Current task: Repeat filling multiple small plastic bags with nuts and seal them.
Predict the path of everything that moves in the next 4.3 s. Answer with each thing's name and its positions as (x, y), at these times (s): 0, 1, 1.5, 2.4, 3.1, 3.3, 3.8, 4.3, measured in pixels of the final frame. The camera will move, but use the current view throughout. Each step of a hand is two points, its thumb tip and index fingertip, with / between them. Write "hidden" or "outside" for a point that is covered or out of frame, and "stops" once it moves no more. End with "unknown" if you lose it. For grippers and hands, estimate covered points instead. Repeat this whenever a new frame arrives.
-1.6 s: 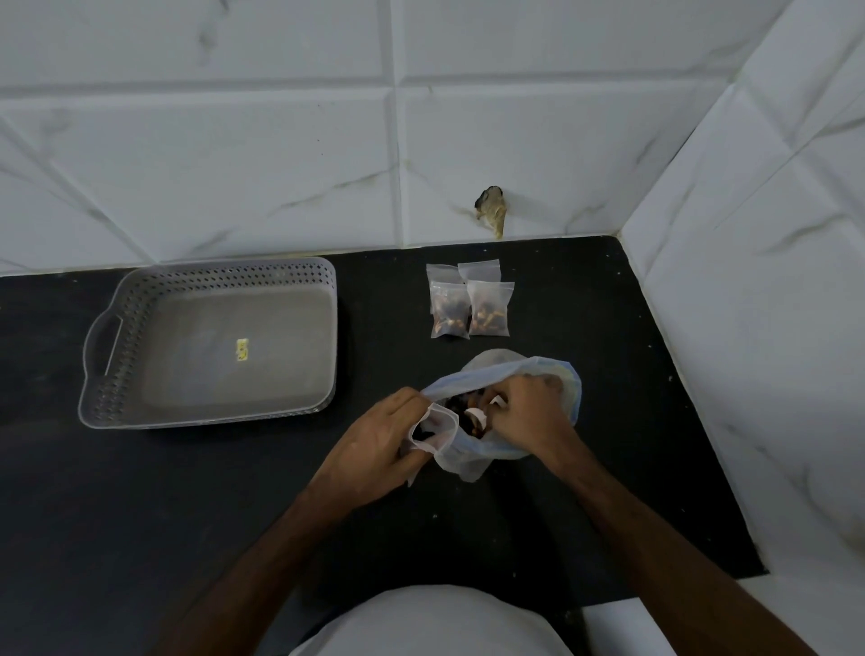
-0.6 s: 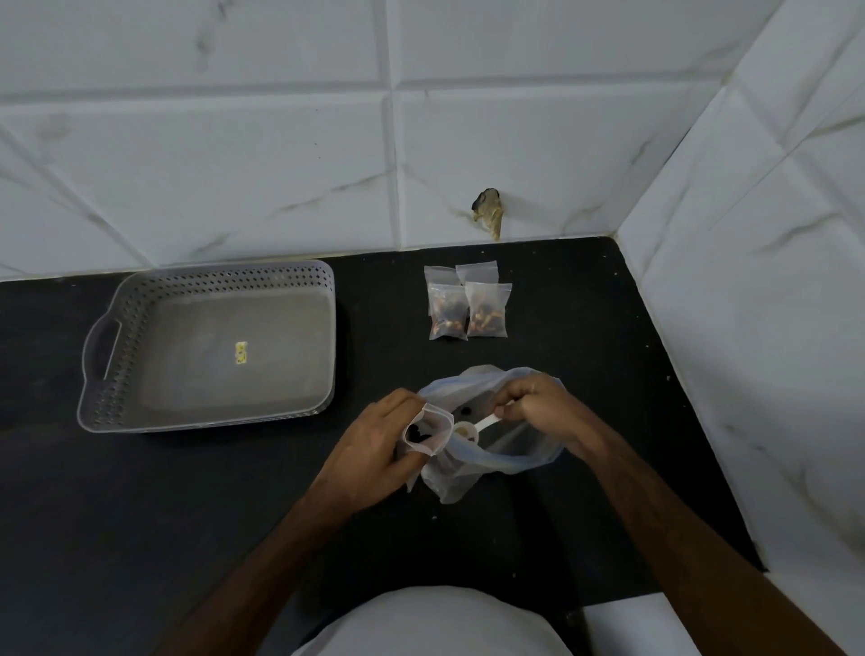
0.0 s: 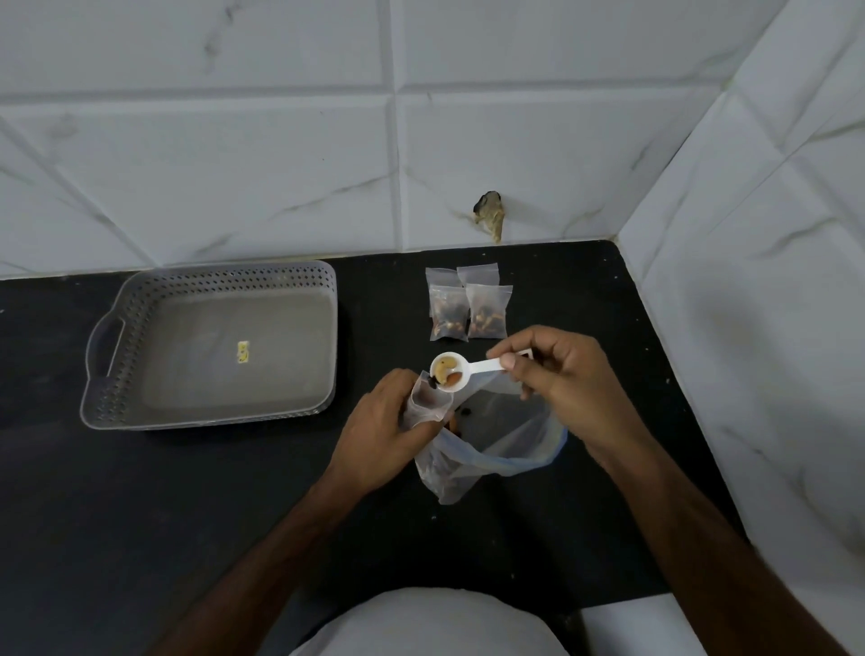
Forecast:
small clear zip bag of nuts: (428, 406) (420, 410) (431, 443) (424, 435) (434, 443) (428, 436) (433, 437) (419, 420)
white plastic measuring spoon: (473, 368) (514, 378) (470, 410) (484, 408) (475, 418) (479, 425) (476, 427) (511, 394)
left hand: (443, 412)/(430, 400) (436, 416)/(435, 407) (441, 453)/(444, 438) (435, 440)/(431, 429) (444, 445)/(444, 430) (438, 441)/(439, 427) (443, 443)/(443, 428) (430, 429)/(432, 414)
right hand: (505, 359)/(491, 355) (547, 383)/(537, 370) (492, 423)/(471, 413) (486, 407)/(484, 396) (492, 415)/(486, 401) (495, 414)/(481, 412) (494, 419)/(473, 418) (544, 390)/(523, 385)

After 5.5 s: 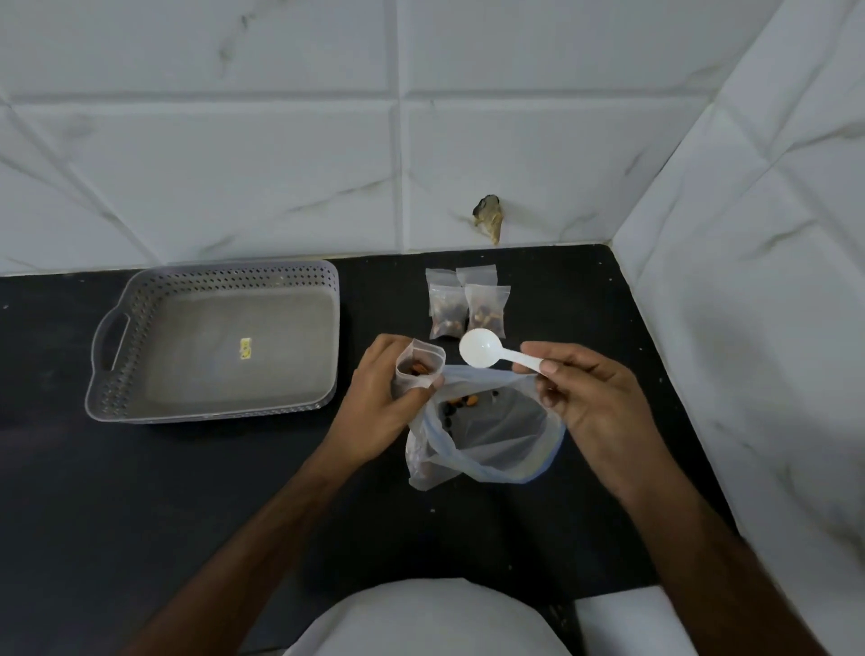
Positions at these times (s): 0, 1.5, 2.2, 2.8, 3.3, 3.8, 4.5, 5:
small clear zip bag of nuts: (419, 369) (415, 374) (441, 386) (440, 361) (427, 348) (440, 355) (434, 345) (423, 342)
white plastic measuring spoon: (501, 354) (522, 384) (563, 432) (567, 449) stops
left hand: (437, 376)/(436, 369) (443, 382)/(441, 369) (468, 393)/(464, 382) (466, 372)/(455, 349) (461, 367)/(435, 314) (414, 322)/(418, 337) (419, 325)/(415, 324) (397, 319)/(388, 324)
right hand: (545, 375)/(527, 358) (550, 391)/(545, 379) (571, 457)/(574, 446) (521, 362)/(517, 342) (441, 351)/(443, 350) (459, 328)/(450, 315) (435, 320)/(447, 321) (443, 322)/(449, 326)

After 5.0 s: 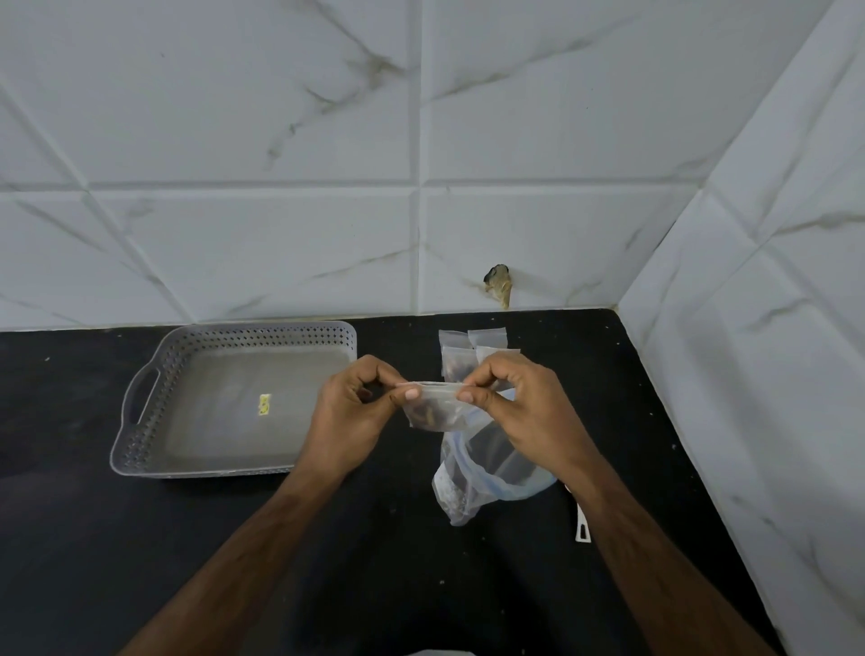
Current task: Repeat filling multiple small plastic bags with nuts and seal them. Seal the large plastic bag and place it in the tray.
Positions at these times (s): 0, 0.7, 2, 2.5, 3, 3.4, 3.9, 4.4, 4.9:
small clear zip bag of nuts: (438, 408) (440, 389) (437, 381) (429, 389) (421, 372) (424, 365) (423, 370) (430, 363) (430, 363)
left hand: (414, 386)/(405, 390) (444, 379)/(437, 373) (426, 363)/(415, 370) (403, 367)/(403, 376) (398, 351)/(406, 354) (401, 377)/(392, 356) (408, 394)/(397, 369) (414, 394)/(403, 369) (479, 395)/(476, 402)
right hand: (457, 390)/(462, 394) (452, 373)/(453, 369) (443, 365)/(451, 364) (451, 369)/(445, 369) (443, 360)/(437, 348) (433, 354)/(430, 353) (437, 363)/(432, 359) (473, 335)/(465, 325) (547, 455)/(560, 435)

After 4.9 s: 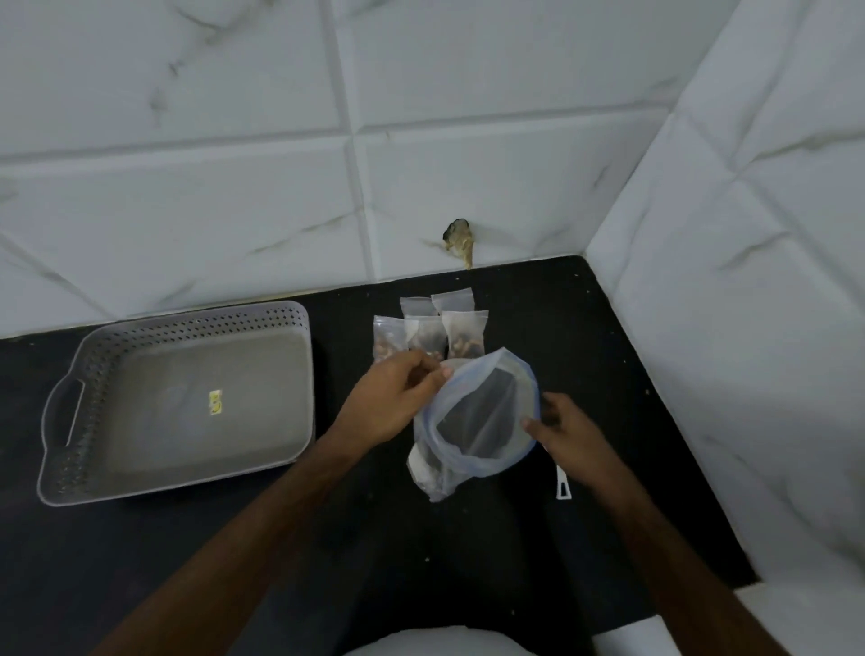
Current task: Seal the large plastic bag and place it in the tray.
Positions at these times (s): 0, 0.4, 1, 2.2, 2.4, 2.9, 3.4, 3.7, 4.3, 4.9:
large clear bag with blue zipper: (473, 422) (464, 419) (451, 405) (468, 444) (471, 459) (460, 447) (464, 444) (456, 456) (475, 407) (479, 404)
left hand: (445, 372)/(443, 378) (440, 386)/(447, 397) (395, 385)/(390, 365) (428, 355)/(431, 376) (422, 438)/(430, 421) (434, 388)/(427, 368) (437, 369)/(441, 368) (444, 399)/(450, 365) (402, 341)/(412, 329) (444, 406)/(433, 374)
right hand: (522, 422)/(533, 398) (524, 389)/(499, 402) (515, 395)/(528, 392) (472, 402)/(457, 381) (487, 430)/(464, 406) (473, 366)/(482, 358) (470, 363)/(457, 368) (485, 385)/(470, 377) (475, 327)/(505, 323) (514, 325)/(512, 313)

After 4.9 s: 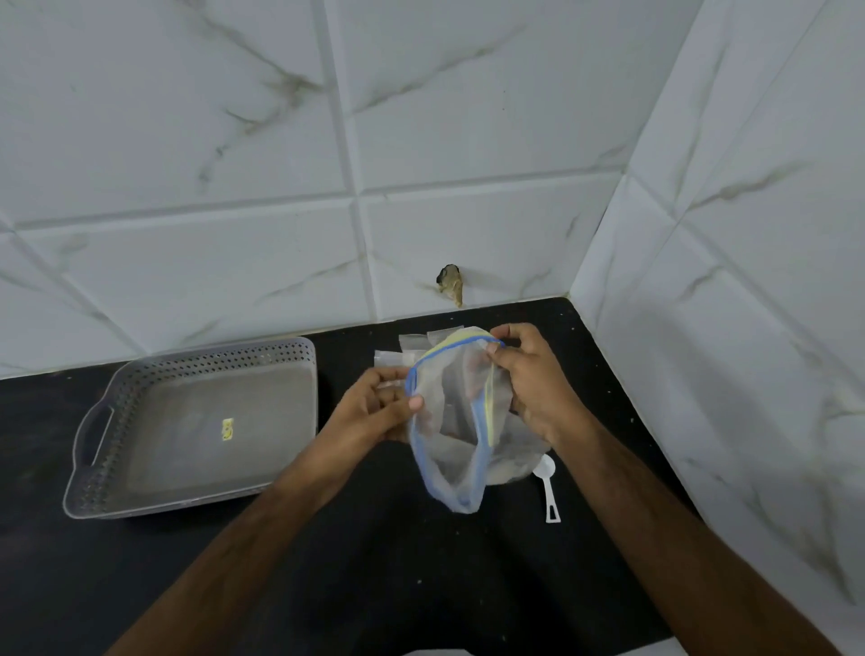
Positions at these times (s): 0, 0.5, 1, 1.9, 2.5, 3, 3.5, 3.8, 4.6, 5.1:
large clear bag with blue zipper: (464, 419) (431, 408) (463, 426) (454, 398) (446, 395) (429, 441) (416, 451) (424, 451) (429, 458) (429, 434)
left hand: (428, 412)/(420, 388) (360, 347)/(349, 344) (439, 423)/(438, 425) (414, 393)/(406, 386) (428, 412)/(392, 367) (440, 416)/(441, 399) (412, 414)/(467, 384) (429, 411)/(441, 394) (441, 411)/(437, 399) (436, 413)/(428, 392)
right hand: (491, 346)/(489, 336) (473, 402)/(475, 393) (476, 377)/(467, 377) (505, 379)/(497, 382) (485, 383)/(497, 360) (484, 416)/(473, 375) (468, 400)/(463, 392) (473, 389)/(476, 398) (470, 387)/(462, 361) (470, 392)/(466, 372)

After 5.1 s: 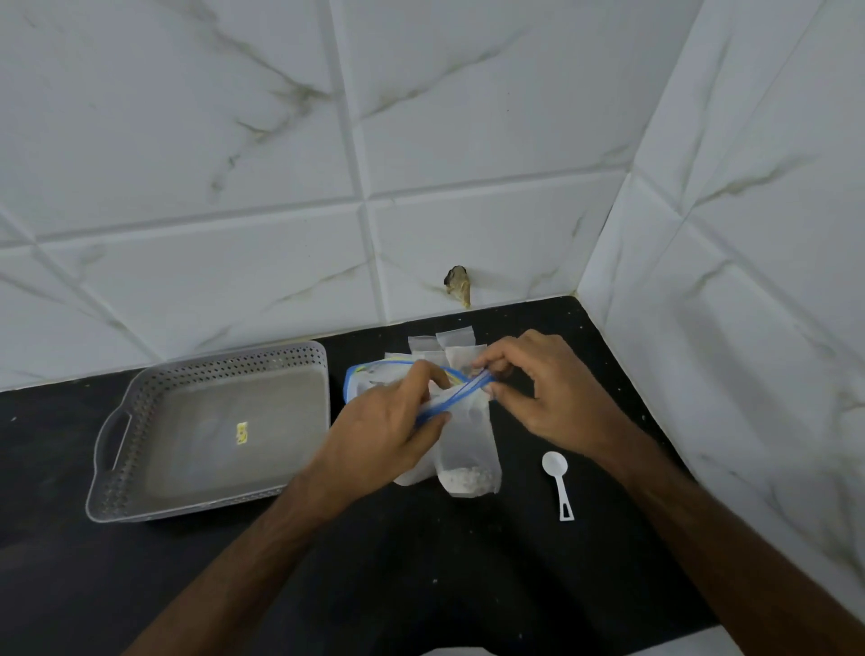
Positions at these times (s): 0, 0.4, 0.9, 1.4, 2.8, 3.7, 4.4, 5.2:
large clear bag with blue zipper: (443, 433) (445, 472) (449, 468) (454, 407) (442, 411) (496, 370) (511, 372) (523, 389)
left hand: (449, 412)/(441, 391) (444, 402)/(438, 399) (437, 457)/(426, 459) (381, 396)/(384, 390) (432, 367)/(421, 338) (384, 415)/(378, 410) (351, 391)/(355, 396) (400, 387)/(402, 380)
right hand: (482, 390)/(478, 371) (469, 399)/(471, 394) (501, 420)/(491, 424) (535, 404)/(549, 395) (455, 402)/(450, 372) (504, 286)/(512, 299) (525, 282)/(527, 298) (523, 289)/(516, 308)

